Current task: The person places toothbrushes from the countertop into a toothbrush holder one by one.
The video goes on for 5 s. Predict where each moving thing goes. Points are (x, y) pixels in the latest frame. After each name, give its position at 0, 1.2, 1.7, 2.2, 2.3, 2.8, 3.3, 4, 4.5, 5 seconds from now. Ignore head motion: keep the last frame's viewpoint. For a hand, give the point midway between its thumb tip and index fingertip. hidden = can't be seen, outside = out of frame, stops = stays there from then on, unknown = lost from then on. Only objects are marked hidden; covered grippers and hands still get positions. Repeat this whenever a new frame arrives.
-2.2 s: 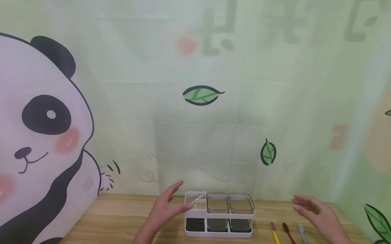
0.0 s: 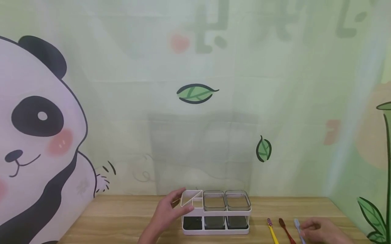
light purple toothbrush: (302, 239) (304, 238) (306, 235) (308, 225) (307, 224) (304, 216) (301, 208) (288, 197) (276, 191) (269, 186)
right hand: (290, 222) (291, 226) (292, 221) (292, 208) (291, 206) (289, 194) (288, 186) (279, 180) (269, 175) (263, 169)

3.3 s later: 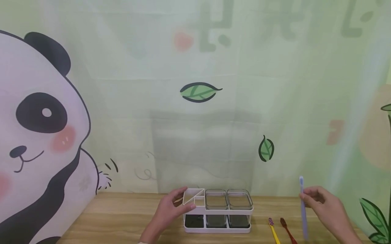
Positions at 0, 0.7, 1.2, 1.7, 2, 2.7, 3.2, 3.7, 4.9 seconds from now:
light purple toothbrush: (304, 208) (291, 197) (279, 190) (272, 185) (269, 181) (254, 175) (239, 176) (227, 175) (202, 175)
right hand: (290, 186) (281, 180) (271, 174) (265, 169) (263, 165) (248, 160) (234, 162) (223, 162) (200, 162)

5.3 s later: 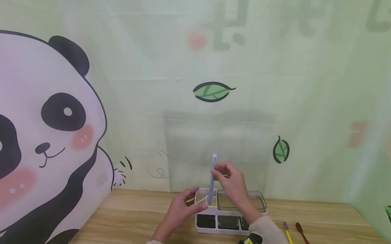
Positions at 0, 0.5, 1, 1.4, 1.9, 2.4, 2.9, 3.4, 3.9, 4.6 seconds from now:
light purple toothbrush: (212, 180) (209, 188) (209, 194) (209, 196) stops
right hand: (209, 166) (206, 172) (205, 178) (205, 181) (205, 182) (205, 183) (206, 182) (216, 178) (233, 179) (249, 184)

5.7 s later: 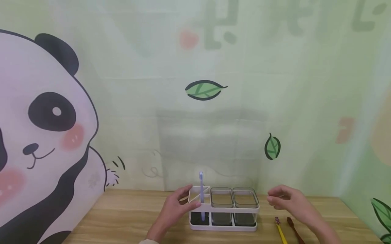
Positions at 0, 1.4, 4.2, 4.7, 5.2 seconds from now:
dark red toothbrush: (299, 237) (299, 237) (305, 229) (306, 224) (304, 217)
right hand: (259, 190) (282, 208) (286, 207) (286, 200) (285, 193)

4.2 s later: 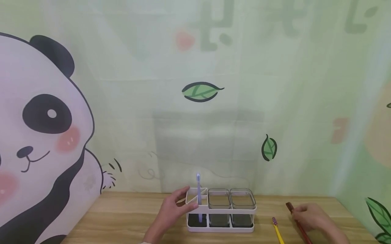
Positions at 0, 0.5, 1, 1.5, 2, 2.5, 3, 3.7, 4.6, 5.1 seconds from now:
dark red toothbrush: (302, 230) (302, 224) (300, 217) (297, 213) (292, 207) (284, 203) (276, 202) (259, 193) (243, 183) (230, 177)
right hand: (283, 208) (282, 200) (282, 194) (282, 189) (279, 184) (274, 181) (266, 181) (253, 173) (239, 165) (227, 161)

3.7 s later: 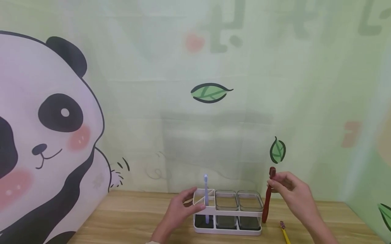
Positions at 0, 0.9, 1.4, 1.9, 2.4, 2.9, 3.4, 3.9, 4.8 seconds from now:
dark red toothbrush: (268, 195) (252, 185) (238, 179) (227, 176) (219, 176) (213, 185) (212, 192) (211, 197) (212, 198)
right hand: (261, 175) (247, 167) (235, 162) (224, 160) (218, 160) (210, 167) (208, 174) (207, 179) (208, 181)

